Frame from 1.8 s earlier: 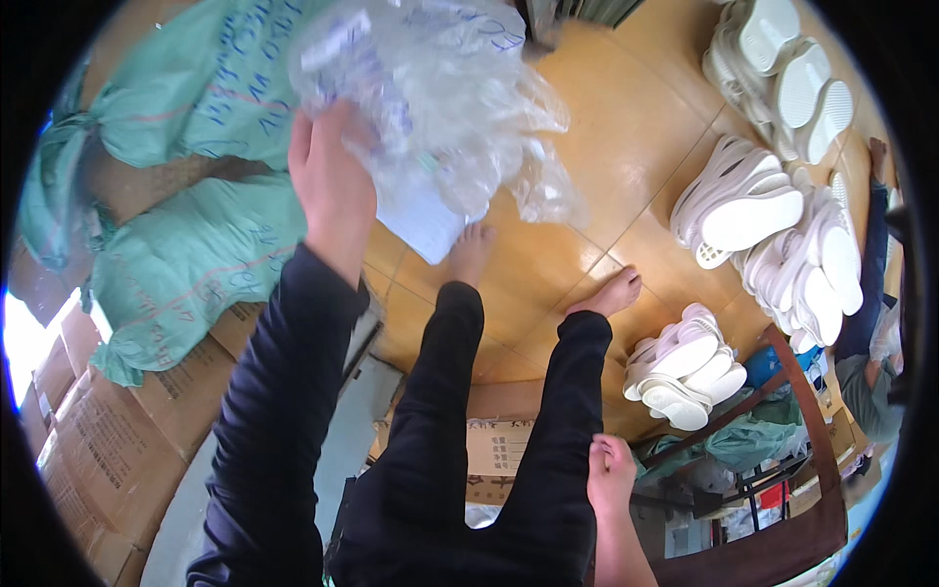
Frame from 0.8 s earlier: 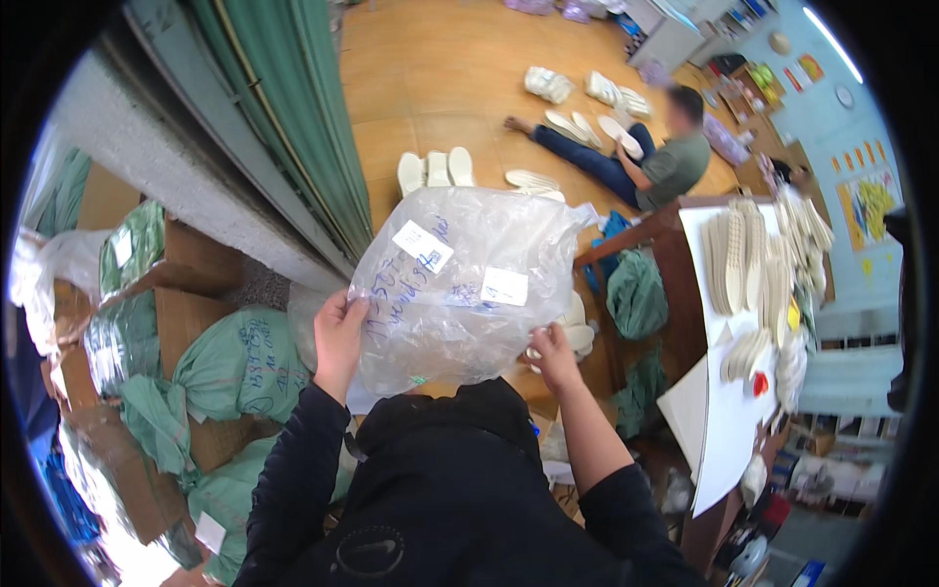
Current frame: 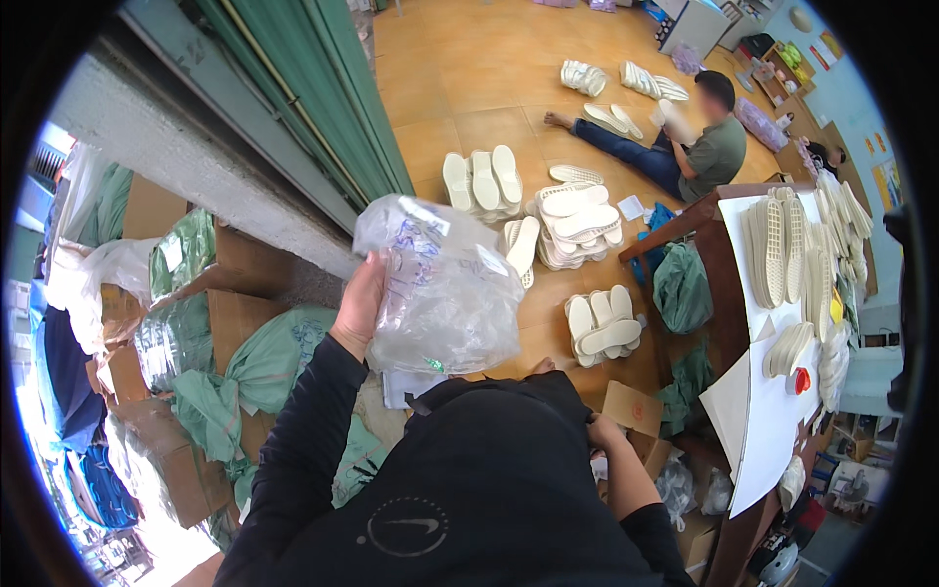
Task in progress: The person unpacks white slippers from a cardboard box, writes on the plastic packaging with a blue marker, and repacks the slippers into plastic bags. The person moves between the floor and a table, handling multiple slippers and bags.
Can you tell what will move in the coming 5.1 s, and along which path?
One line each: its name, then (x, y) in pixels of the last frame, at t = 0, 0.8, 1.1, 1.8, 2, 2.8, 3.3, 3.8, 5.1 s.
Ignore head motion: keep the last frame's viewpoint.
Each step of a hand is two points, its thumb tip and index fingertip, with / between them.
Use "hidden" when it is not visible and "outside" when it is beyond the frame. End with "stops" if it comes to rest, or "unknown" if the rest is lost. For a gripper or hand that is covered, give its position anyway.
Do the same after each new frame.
clear plastic bag with blue writing: (440, 289) (412, 312) (443, 304) (690, 370) (757, 411) (770, 425) (766, 433) (762, 430) (762, 441)
blue marker: hidden hidden (653, 394) (754, 391) (801, 442) (783, 470) (773, 473) (787, 459) (767, 423)
left hand: (379, 253)/(407, 245) (403, 287)/(408, 289) (413, 274)/(432, 276) (641, 320)/(640, 311) (748, 347)/(747, 335) (744, 439)/(749, 433) (746, 429)/(768, 423) (738, 436)/(764, 413) (743, 419)/(772, 389)
right hand: (586, 429)/(585, 423) (584, 457)/(588, 462) (627, 395)/(632, 396) (741, 391)/(740, 401) (790, 441)/(787, 450) (780, 461)/(775, 467) (772, 467)/(771, 464) (786, 452)/(782, 449) (766, 413)/(768, 413)

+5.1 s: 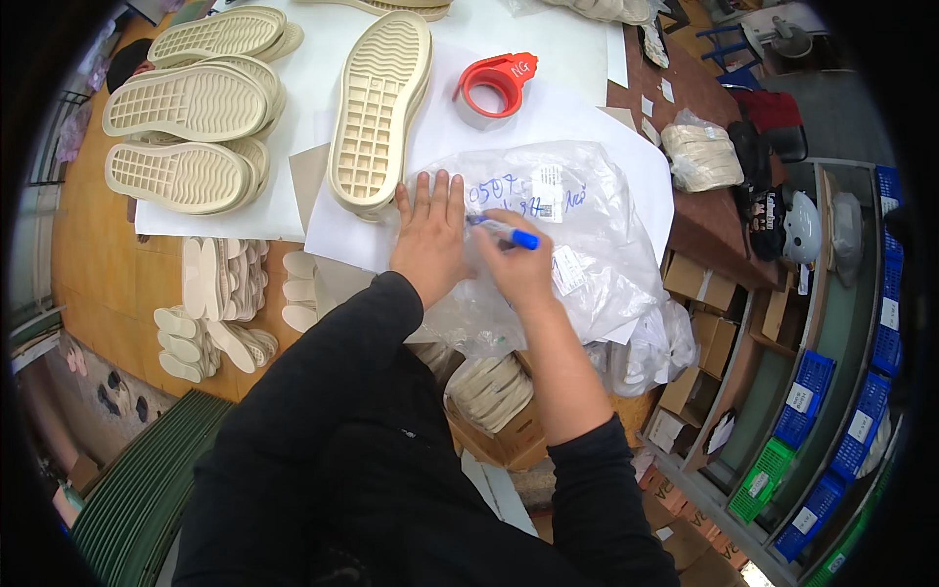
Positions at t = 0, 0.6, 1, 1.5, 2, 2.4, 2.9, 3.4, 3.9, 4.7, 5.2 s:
clear plastic bag with blue writing: (540, 247) (533, 239) (520, 243) (517, 243) (527, 238) (518, 243) (522, 237) (520, 235) (519, 233) (489, 248) (479, 260)
blue marker: (503, 232) (539, 221) (534, 223) (559, 211) (492, 252) (595, 265) (543, 295) (555, 288) (581, 265) (603, 187) (597, 247)
left hand: (468, 263)/(452, 178) (472, 266)/(448, 177) (454, 285)/(442, 213) (454, 282)/(443, 217) (443, 304)/(446, 255) (458, 314)/(472, 264) (471, 324)/(490, 276) unknown
right hand: (479, 229)/(488, 215) (508, 215)/(520, 208) (504, 220)/(516, 211) (537, 204)/(547, 197) (462, 254)/(470, 241) (567, 255)/(576, 248) (520, 294)/(530, 280) (529, 284)/(539, 275) (556, 257)/(566, 253) (579, 182)/(585, 180) (628, 227)/(594, 235)

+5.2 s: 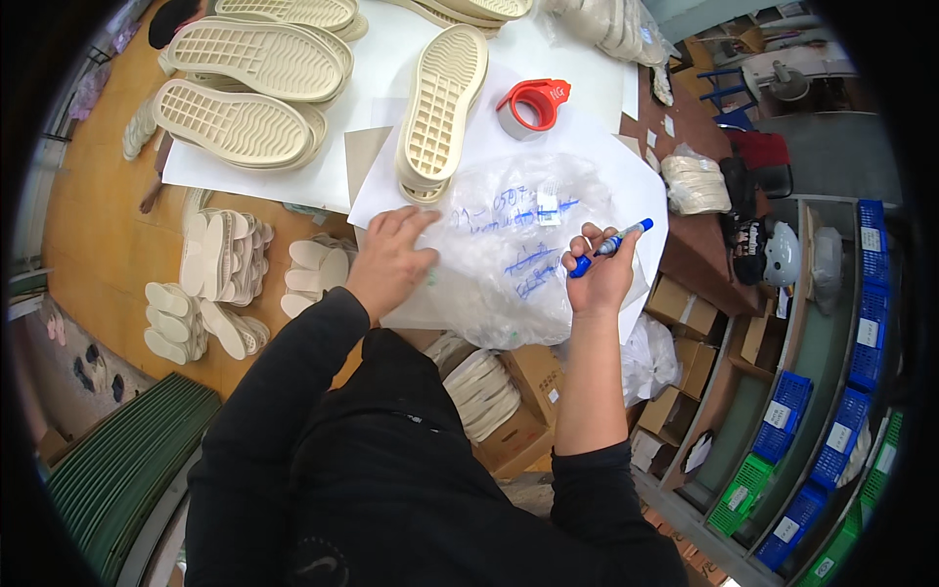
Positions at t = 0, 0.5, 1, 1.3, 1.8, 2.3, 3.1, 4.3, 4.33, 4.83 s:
clear plastic bag with blue writing: (514, 247) (246, 376) (154, 475) (204, 504) (205, 466) (185, 451) (182, 391) (211, 373) (210, 373) (194, 396)
blue marker: (610, 247) (526, 246) (325, 373) (306, 372) (279, 371) (258, 369) hidden hidden hidden hidden
stack of white slipper soles: hidden hidden hidden (167, 325) (167, 325) (167, 325) (167, 325) (167, 326) (167, 328) (156, 355)
left hand: (420, 270)/(436, 253) (111, 372)/(112, 349) (170, 511)/(159, 497) (187, 517)/(188, 505) (197, 498)/(202, 494) (165, 479)/(172, 466) (192, 417)/(191, 413) (204, 389)/(208, 386) (205, 390)/(208, 386) (198, 412)/(197, 411)
right hand: (637, 232)/(609, 235) (541, 233)/(508, 207) (330, 388)/(343, 381) (376, 426)/(382, 421) (301, 365)/(309, 357) (240, 369)/(232, 339) (152, 382)/(156, 375) (174, 331)/(182, 314) (173, 332)/(181, 316) (163, 357)/(174, 339)

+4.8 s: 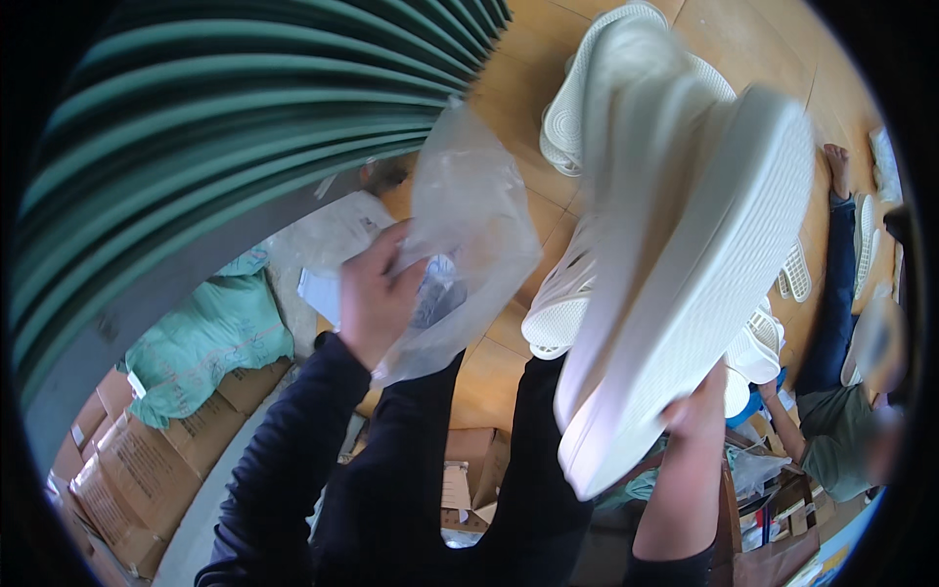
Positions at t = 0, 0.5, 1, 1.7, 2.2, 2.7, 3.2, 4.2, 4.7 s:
clear plastic bag with blue writing: (462, 235) (463, 267) (416, 312) (439, 256) (425, 269) (462, 237) (469, 240) (473, 237) (464, 219)
stack of white slipper soles: (675, 271) (495, 405) (431, 319) (455, 263) (446, 266) (474, 230) (485, 231) (485, 222) (472, 224)
stack of white slipper soles: (603, 87) (603, 87) (603, 87) (603, 87) (603, 87) (603, 87) (599, 86) (659, 92) (651, 284)
left hand: (411, 253)/(410, 225) (460, 351)/(466, 333) (449, 444)/(463, 417) (427, 352)/(429, 343) (400, 344)/(398, 336) (465, 345)/(467, 324) (497, 355)/(490, 349) (503, 354)/(497, 344) (506, 303)/(503, 296)
right hand: (651, 385)/(662, 292) (500, 427)/(532, 371) (441, 351)/(462, 316) (463, 276)/(483, 244) (460, 288)/(485, 246) (507, 298)/(526, 282) (588, 101)/(635, 110) (696, 138)/(715, 85) (651, 375)/(692, 316)

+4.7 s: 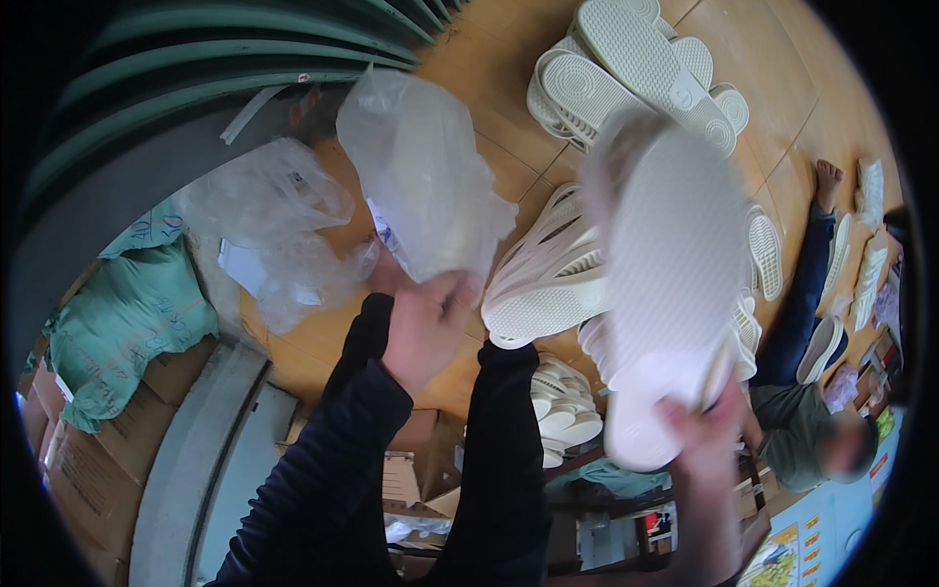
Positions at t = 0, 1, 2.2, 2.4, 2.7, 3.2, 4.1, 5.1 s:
clear plastic bag with blue writing: (423, 176) (397, 265) (374, 229) (386, 227) (373, 229) (380, 235) (350, 264) (351, 244)
stack of white slipper soles: (437, 183) hidden (457, 220) (462, 224) (455, 223) (436, 229) (412, 272) (431, 262)
stack of white slipper soles: (672, 286) (400, 292) (398, 220) (408, 217) (399, 218) (400, 228) (371, 258) (385, 225)
stack of white slipper soles: (634, 56) (634, 56) (648, 66) (650, 78) (654, 131) (613, 163) (422, 515) (431, 449)
left hand: (472, 289)/(466, 278) (393, 438)/(386, 427) (277, 398)/(290, 372) (295, 386)/(325, 367) (301, 380)/(330, 359) (326, 384)/(345, 361) (309, 373)/(317, 352) (361, 393)/(354, 349)
right hand: (660, 394)/(702, 323) (403, 371)/(431, 315) (662, 106)/(693, 69) (670, 109)/(695, 77) (675, 159)/(688, 114) (640, 193)/(653, 146) (485, 529)/(480, 437) (459, 442)/(497, 371)

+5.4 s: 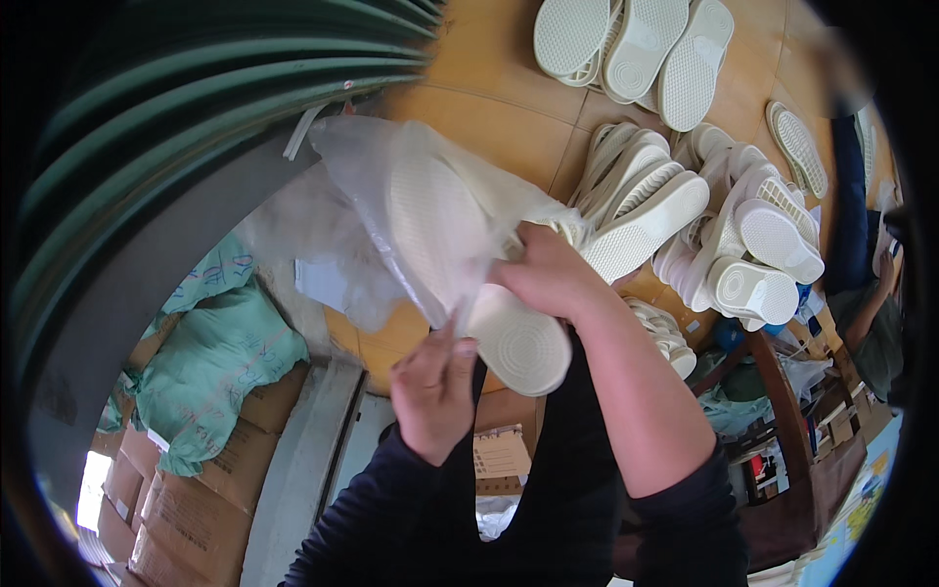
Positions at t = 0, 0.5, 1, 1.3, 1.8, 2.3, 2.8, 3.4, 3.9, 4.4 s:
clear plastic bag with blue writing: (433, 213) (424, 219) (427, 187) (399, 247) (423, 197) (417, 215) (451, 213) (432, 217) (399, 218) (417, 227)
stack of white slipper soles: (506, 198) (495, 191) (487, 136) (462, 182) hidden hidden hidden hidden hidden hidden
stack of white slipper soles: (469, 191) (460, 198) (457, 173) (427, 215) hidden hidden hidden hidden hidden hidden
stack of white slipper soles: (477, 279) (424, 248) (404, 232) (370, 265) (400, 193) (408, 211) (439, 217) (417, 212) (399, 221) (374, 223)
stack of white slipper soles: (694, 63) (694, 63) (694, 63) (694, 63) (694, 63) (703, 65) (695, 62) (721, 202) (582, 302) (520, 267)
left hand: (475, 338)/(460, 301) (378, 299)/(402, 299) (385, 304)/(392, 319) (386, 376)/(375, 336) (479, 264)/(478, 262) (513, 287)/(504, 281) (491, 295)/(488, 281) (477, 255)/(480, 241) (501, 275)/(498, 247) (555, 276)/(555, 248)
right hand: (477, 278)/(512, 245) (442, 247)/(480, 217) (407, 274)/(454, 198) (444, 290)/(485, 228) (506, 223)/(520, 217) (686, 92)/(717, 122) (676, 96)/(700, 108) (729, 276)/(740, 235) (632, 343)/(619, 283) (597, 278)/(579, 229)

